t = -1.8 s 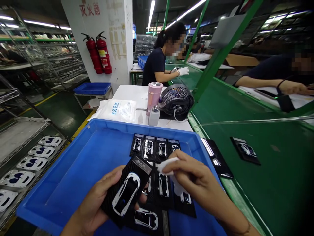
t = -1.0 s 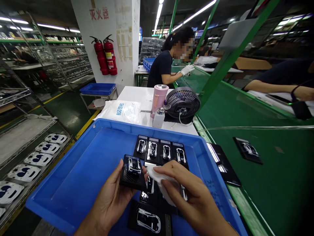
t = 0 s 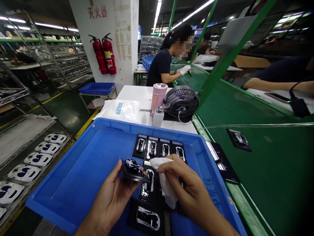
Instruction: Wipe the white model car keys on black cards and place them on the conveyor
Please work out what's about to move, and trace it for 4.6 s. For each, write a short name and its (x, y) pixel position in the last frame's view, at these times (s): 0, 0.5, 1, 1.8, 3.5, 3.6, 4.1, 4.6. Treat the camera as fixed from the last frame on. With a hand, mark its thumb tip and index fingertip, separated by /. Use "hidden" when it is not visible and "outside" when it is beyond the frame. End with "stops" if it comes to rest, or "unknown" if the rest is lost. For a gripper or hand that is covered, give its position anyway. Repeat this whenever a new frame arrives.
white wiping cloth: (165, 178) (164, 176) (163, 179) (143, 184) hidden (199, 141) (163, 112) (162, 111)
white model car on black card: (133, 170) (129, 169) (129, 169) (125, 167) outside stops
white model car on black card: (148, 218) (148, 218) (148, 218) (148, 218) (119, 206) (112, 195) (105, 178) (105, 177)
left hand: (125, 161)/(131, 161) (124, 162)/(134, 160) (124, 163)/(134, 161) (119, 162)/(116, 149) (95, 200)/(121, 186) (90, 194)/(115, 177) (100, 177)/(105, 157) (109, 167)/(103, 174)
right hand: (167, 169)/(158, 173) (165, 170)/(155, 167) (163, 175)/(153, 170) (149, 195)/(132, 184) unknown

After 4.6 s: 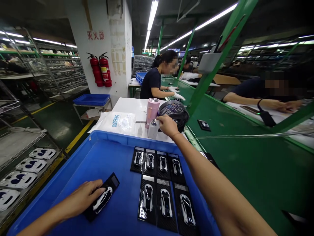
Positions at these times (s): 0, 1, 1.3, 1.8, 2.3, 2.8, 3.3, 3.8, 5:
white wiping cloth: (157, 124) (156, 195) (149, 195) (155, 199) (149, 192) (151, 183) (154, 184) (157, 196) (151, 191)
white model car on black card: (102, 198) (138, 192) (136, 189) (134, 188) (134, 189) (140, 199) (138, 217) (133, 229) (132, 188)
left hand: (106, 186)/(100, 194) (126, 184)/(121, 174) (126, 180)/(122, 172) (124, 179)/(121, 171) (125, 179)/(128, 168) (134, 186)/(137, 178) (132, 190)/(148, 199) (127, 196)/(145, 213) (125, 178)/(133, 178)
right hand: (157, 119)/(158, 117) (160, 197)/(147, 184) (158, 198)/(144, 186) (161, 200)/(145, 193) (159, 202)/(145, 192) (163, 192)/(149, 184) (163, 187)/(150, 180) (162, 192)/(150, 202) (158, 195)/(142, 189)

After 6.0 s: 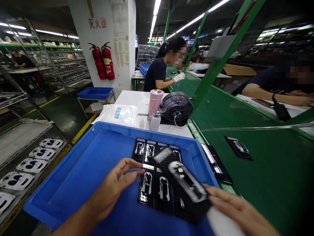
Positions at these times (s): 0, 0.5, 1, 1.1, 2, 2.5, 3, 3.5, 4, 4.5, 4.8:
white wiping cloth: hidden hidden (223, 163) (180, 132) (162, 115) (151, 177) (144, 179) (152, 182) (149, 188) (146, 183) (160, 187)
white model car on black card: (194, 183) (287, 197) stops
white model car on black card: (139, 149) (140, 149) (131, 148) (131, 147) (120, 156) (129, 164) (138, 177) (139, 176) (136, 173) stops
left hand: (137, 172)/(140, 163) (145, 152)/(139, 136) (130, 152)/(129, 140) (130, 156)/(130, 139) (120, 148)/(120, 149) (126, 154)/(127, 162) (130, 170)/(124, 163) (130, 170)/(123, 162) (128, 163)/(127, 159) (133, 166)/(132, 158) (132, 166)/(131, 155)

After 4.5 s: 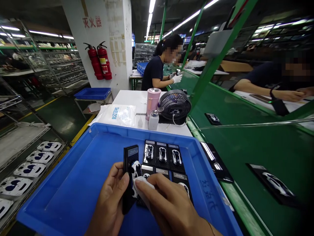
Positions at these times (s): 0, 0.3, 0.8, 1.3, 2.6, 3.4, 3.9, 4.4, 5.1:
white wiping cloth: (143, 188) (157, 192) (159, 182) (153, 185) (146, 190) (150, 181) (161, 185) (163, 202) (157, 196)
white model car on black card: (132, 178) (132, 180) (134, 199) (131, 216) (135, 177) (133, 175) (128, 171) (125, 171) (132, 175)
left hand: (129, 170)/(129, 161) (128, 169)/(127, 158) (132, 177)/(143, 178) (131, 184)/(143, 196) (129, 166)/(135, 158) (126, 167)/(134, 165) (122, 164)/(127, 161) (120, 167)/(120, 161) (125, 168)/(135, 166)
right hand: (151, 196)/(137, 183) (163, 186)/(149, 176) (164, 179)/(149, 170) (160, 182)/(143, 183) (152, 189)/(135, 183) (157, 182)/(142, 173) (165, 175)/(154, 168) (153, 175)/(147, 177) (143, 190)/(147, 198)

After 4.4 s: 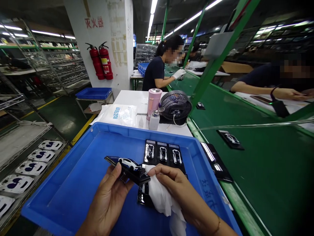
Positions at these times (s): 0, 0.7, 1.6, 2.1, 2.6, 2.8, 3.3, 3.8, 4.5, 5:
white wiping cloth: (163, 199) (158, 192) (197, 226) (219, 188) (234, 163) (170, 122) (155, 117) (164, 122) (146, 176) (148, 177)
white model car on black card: (128, 168) (135, 173) (160, 174) (270, 185) stops
white model car on black card: (144, 193) (144, 193) (144, 193) (149, 185) (135, 176) (134, 173) (120, 173) (113, 176) (136, 177) (135, 174)
left hand: (122, 165)/(122, 159) (127, 166)/(137, 164) (134, 157)/(143, 149) (156, 195)/(154, 157) (130, 184)/(136, 158) (128, 181)/(138, 162) (119, 182)/(123, 157) (121, 164)/(115, 172) (126, 166)/(122, 158) (126, 161)/(124, 155)
right hand: (154, 172)/(148, 174) (145, 186)/(148, 194) (178, 192)/(177, 192) unknown

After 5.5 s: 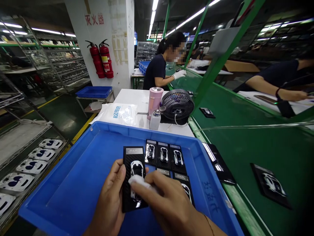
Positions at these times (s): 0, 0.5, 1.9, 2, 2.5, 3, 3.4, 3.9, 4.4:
white wiping cloth: (140, 183) (148, 195) (159, 173) (157, 181) (169, 196) (167, 184) (157, 188) (150, 184) (151, 191)
white model car on black card: (135, 178) (133, 178) (136, 206) (134, 209) (125, 199) (128, 175) (132, 175) (133, 176) (129, 176)
left hand: (127, 163)/(128, 156) (123, 164)/(124, 158) (137, 176)/(149, 183) (135, 177)/(148, 186) (125, 172)/(136, 177) (122, 162)/(132, 158) (124, 164)/(131, 163) (126, 166)/(132, 164) (125, 166)/(134, 166)
right hand: (152, 192)/(134, 183) (155, 194)/(140, 181) (166, 175)/(151, 166) (163, 181)/(147, 175) (170, 182)/(157, 190) (172, 172)/(159, 168) (164, 182)/(149, 172) (156, 185)/(140, 176) (159, 195)/(142, 186)

